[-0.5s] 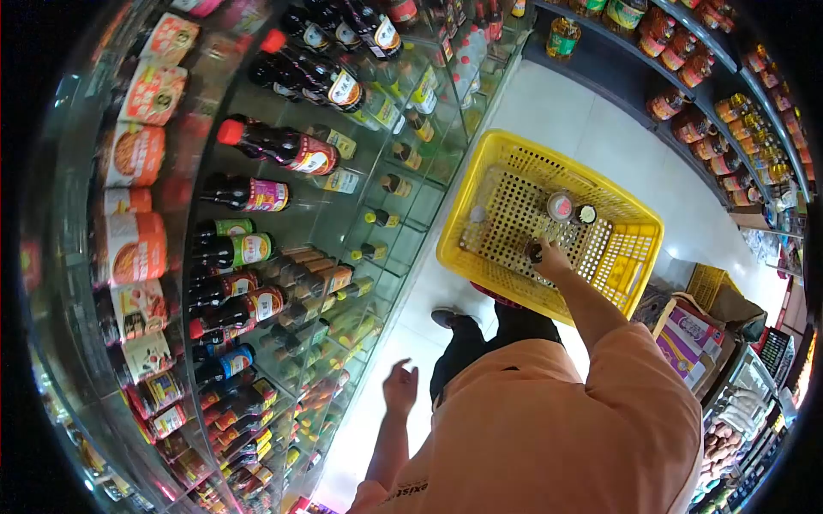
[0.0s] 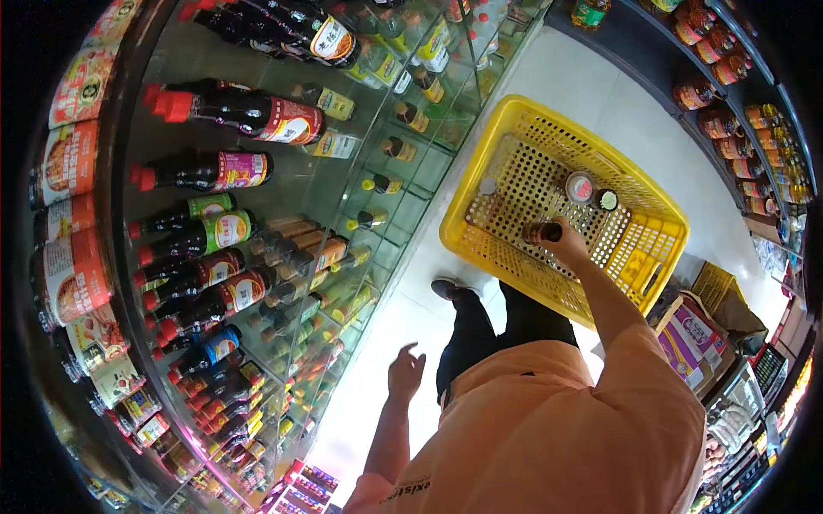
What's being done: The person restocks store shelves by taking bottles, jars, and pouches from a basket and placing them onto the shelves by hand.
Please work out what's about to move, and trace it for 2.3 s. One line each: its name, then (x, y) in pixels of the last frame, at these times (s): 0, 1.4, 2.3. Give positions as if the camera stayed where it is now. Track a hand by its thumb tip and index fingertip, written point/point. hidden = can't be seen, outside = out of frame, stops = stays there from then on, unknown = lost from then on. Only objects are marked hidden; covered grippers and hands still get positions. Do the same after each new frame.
dark sauce jar with black lid and red label: (541, 233) (437, 347) (403, 409)
brown sauce jar with pale label: (604, 200) (604, 210) (499, 372)
left hand: (424, 357)/(414, 346) (444, 363)/(440, 347) (408, 425)/(411, 401)
right hand: (543, 245)/(555, 221) (613, 218)/(625, 198) (516, 355)/(468, 302)

